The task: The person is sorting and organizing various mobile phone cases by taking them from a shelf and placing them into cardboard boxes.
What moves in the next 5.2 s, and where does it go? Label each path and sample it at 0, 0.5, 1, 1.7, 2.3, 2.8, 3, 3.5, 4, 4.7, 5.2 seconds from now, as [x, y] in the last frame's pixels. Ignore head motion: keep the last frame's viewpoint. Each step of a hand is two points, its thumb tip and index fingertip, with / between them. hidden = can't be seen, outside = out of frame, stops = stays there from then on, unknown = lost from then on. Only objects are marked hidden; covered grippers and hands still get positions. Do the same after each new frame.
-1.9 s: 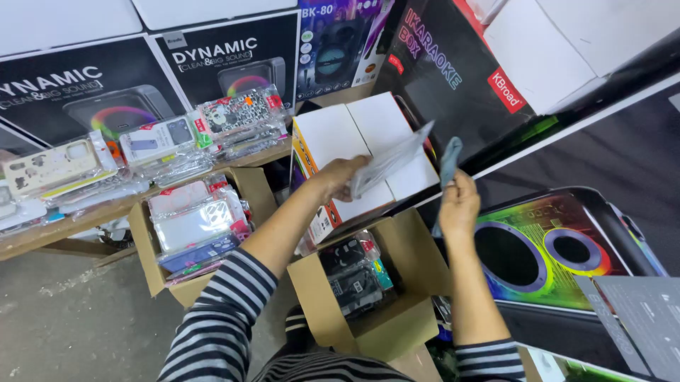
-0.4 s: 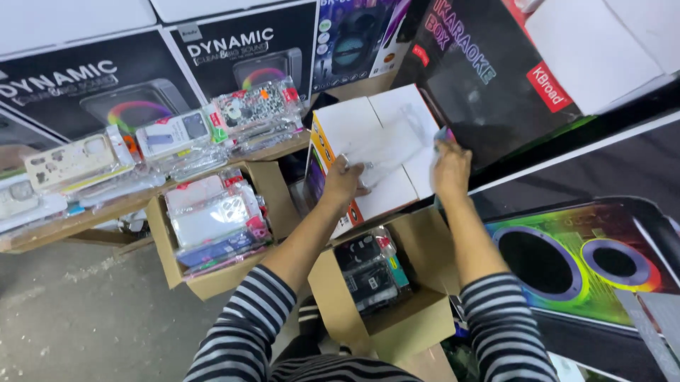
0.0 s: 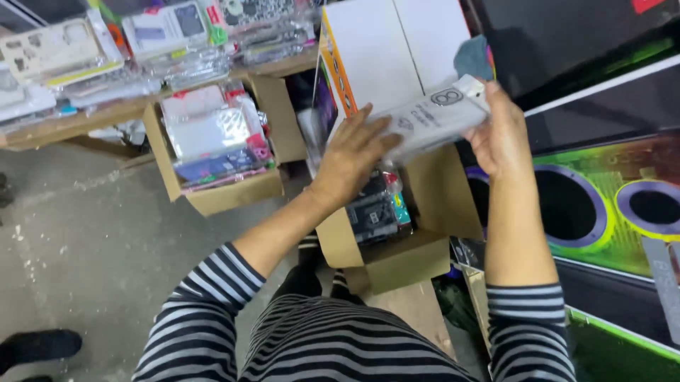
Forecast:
clear phone case in white printed packet: [427, 121] [412, 207] [390, 219] [387, 226] stops
cream patterned phone case: [51, 48] [51, 48] [51, 48] [51, 48] [51, 48] [51, 48] [51, 48] [47, 42] [30, 35] outside [86, 18]
left hand: [387, 149]/[399, 138] [379, 232]/[369, 218] [368, 256]/[361, 239] [344, 248]/[340, 233] [163, 176]/[160, 165] [52, 113]/[61, 119] [8, 82]/[20, 91] [3, 51]/[20, 67] [5, 43]/[23, 54] outside/[2, 57] [51, 23]/[64, 20]
right hand: [496, 83]/[475, 79] [451, 216]/[461, 204] [429, 237]/[433, 221] [406, 236]/[401, 221] [218, 180]/[217, 167] [122, 99]/[125, 95] [127, 82]/[134, 83] [105, 64]/[116, 68] [81, 51]/[92, 60] [34, 44]/[38, 48] [134, 42]/[131, 32]

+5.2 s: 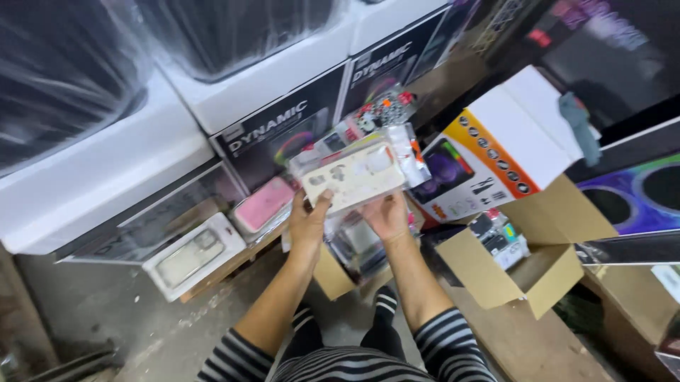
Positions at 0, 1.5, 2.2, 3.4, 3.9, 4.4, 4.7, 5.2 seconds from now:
blue-grey cloth: [579, 127] [563, 89] [604, 117] [569, 119] [610, 150] [615, 123] [567, 126] [559, 109]
cream patterned phone case: [354, 177] [514, 73] [545, 137] [526, 146] [531, 143] [514, 137] [500, 148] [511, 150]
left hand: [329, 191]/[309, 185] [536, 90]/[535, 55] [585, 157]/[590, 105] [571, 170]/[566, 149] [570, 171]/[566, 150] [553, 130]/[518, 127] [533, 148]/[527, 135] [541, 153]/[537, 142]
right hand: [388, 181]/[373, 175] [580, 101]/[573, 90] [647, 131]/[646, 114] [598, 145]/[592, 126] [650, 162]/[636, 153] [653, 146]/[646, 133] [575, 152]/[563, 136] [579, 124]/[566, 112]

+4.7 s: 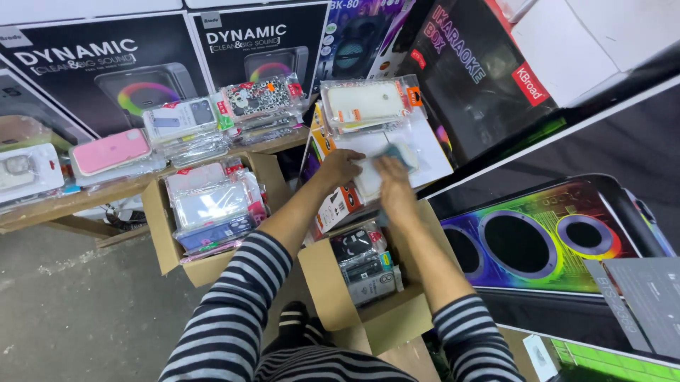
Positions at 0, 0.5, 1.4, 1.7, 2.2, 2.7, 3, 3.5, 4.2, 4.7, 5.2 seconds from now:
blue-grey cloth: [395, 157] [404, 143] [453, 153] [453, 153] [453, 153] [453, 153] [453, 153] [438, 130] [453, 151] [412, 167] [410, 155]
cream patterned phone case: [374, 175] [384, 179] [404, 173] [413, 230] [391, 264] [365, 249] stops
white phone case in orange-tagged packet: [367, 104] [367, 104] [367, 104] [367, 104] [367, 104] [367, 104] [367, 104] [384, 101] [396, 107] [398, 178] [396, 179]
left hand: [359, 168]/[362, 156] [365, 176]/[369, 165] [375, 197]/[387, 182] [411, 282]/[418, 272] [372, 291]/[360, 280] [360, 296]/[351, 281] [383, 269]/[386, 250] [376, 139]/[376, 97] [380, 128]/[385, 81] [402, 200]/[391, 146] [399, 204]/[386, 152]
right hand: [382, 180]/[373, 160] [404, 158]/[396, 143] [469, 155]/[458, 158] [447, 235]/[449, 217] [432, 276]/[434, 262] [422, 285]/[426, 268] [450, 249]/[446, 234] [443, 159]/[448, 139] [470, 156]/[470, 147] [429, 180]/[425, 168] [416, 174]/[411, 156]

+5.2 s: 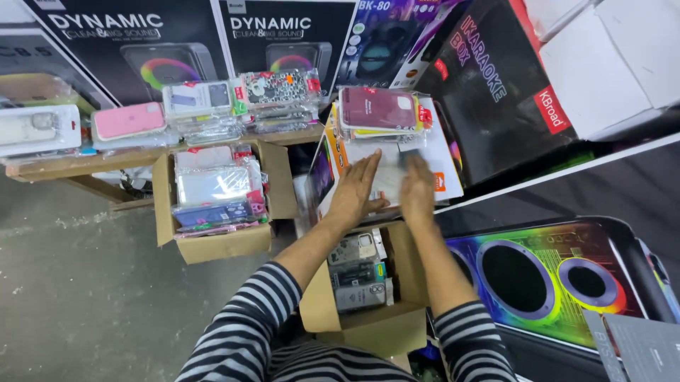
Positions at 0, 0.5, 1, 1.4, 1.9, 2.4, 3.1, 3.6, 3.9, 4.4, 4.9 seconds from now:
blue-grey cloth: [408, 157] [431, 163] [452, 199] [459, 192] [393, 159] [440, 155] [456, 179] [456, 179] [456, 179] [456, 179] [439, 141]
white phone case in orange-tagged packet: [390, 180] [400, 183] [403, 173] [393, 168] [377, 182] [388, 178] [405, 248] [376, 270] [359, 282] [354, 274] [354, 274]
maroon phone case: [378, 109] [378, 109] [378, 109] [378, 109] [378, 109] [378, 109] [378, 109] [378, 109] [378, 109] [378, 109] [376, 93]
left hand: [385, 205]/[377, 149] [385, 204]/[387, 178] [386, 196]/[386, 174] [373, 137]/[369, 166] [357, 182]/[355, 167] [358, 185]/[354, 172] [354, 287]/[366, 256] [339, 283]/[338, 268] [332, 295]/[325, 277] [366, 251]/[374, 230] [365, 122]/[370, 73]
right hand: [409, 177]/[406, 158] [432, 182]/[428, 166] [460, 216]/[451, 204] [464, 200]/[463, 184] [398, 178]/[390, 161] [445, 167]/[441, 154] [449, 257]/[456, 245] [417, 278]/[420, 274] [405, 294]/[421, 280] [440, 240]/[439, 225] [438, 161]/[442, 139]

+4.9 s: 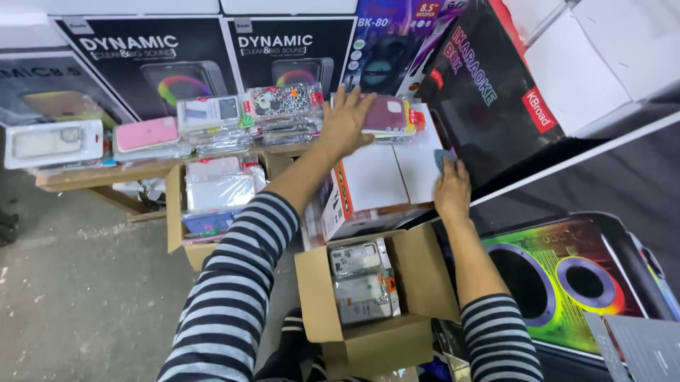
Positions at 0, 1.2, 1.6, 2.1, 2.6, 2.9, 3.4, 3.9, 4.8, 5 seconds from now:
blue-grey cloth: [442, 159] [416, 169] [416, 167] [442, 212] [436, 206] [364, 173] [431, 163] [451, 179] stops
maroon phone case: [380, 114] [393, 187] [394, 191] [400, 193] [388, 177] [389, 184] [387, 190] [401, 221] [376, 294] [360, 308]
left hand: [370, 141]/[374, 96] [386, 208]/[376, 149] [386, 215]/[387, 172] [387, 214]/[388, 187] [357, 139]/[371, 175] [357, 182]/[352, 171] [361, 184]/[357, 176] [373, 242]/[383, 235] [345, 313]/[345, 308] [337, 321]/[332, 303]
right hand: [442, 178]/[445, 157] [418, 181]/[417, 164] [418, 182]/[415, 162] [445, 225]/[435, 214] [443, 206]/[442, 189] [368, 195]/[359, 175] [431, 179]/[428, 162] [445, 218]/[450, 206] [413, 310]/[417, 301] [412, 326]/[424, 310]

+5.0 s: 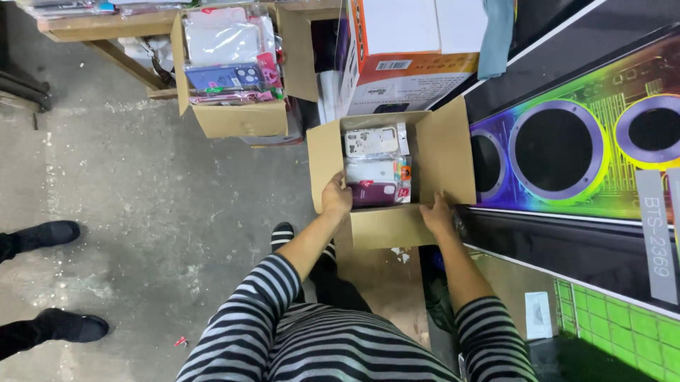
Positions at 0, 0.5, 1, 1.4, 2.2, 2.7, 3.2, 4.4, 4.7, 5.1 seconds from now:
blue-grey cloth: [495, 37] [495, 37] outside [479, 12] [421, 14] [439, 13] [454, 56] [436, 3] [466, 6] [483, 18]
yellow phone case: outside outside outside outside [407, 27] [411, 32] [419, 29] [399, 38] [404, 36] [418, 71]
left hand: [347, 189]/[343, 173] [371, 123]/[380, 103] outside outside [397, 48]/outside [402, 52]/outside [405, 49]/[408, 14] [381, 13]/[379, 11] [378, 16]/[375, 15] [373, 65]/[395, 53]
right hand: [421, 206]/[436, 194] [436, 142]/[439, 126] [463, 11]/outside [473, 16]/outside outside [438, 18]/outside [457, 63]/[458, 40] [426, 28]/[424, 1] [463, 26]/[462, 5] [463, 54]/[460, 52]

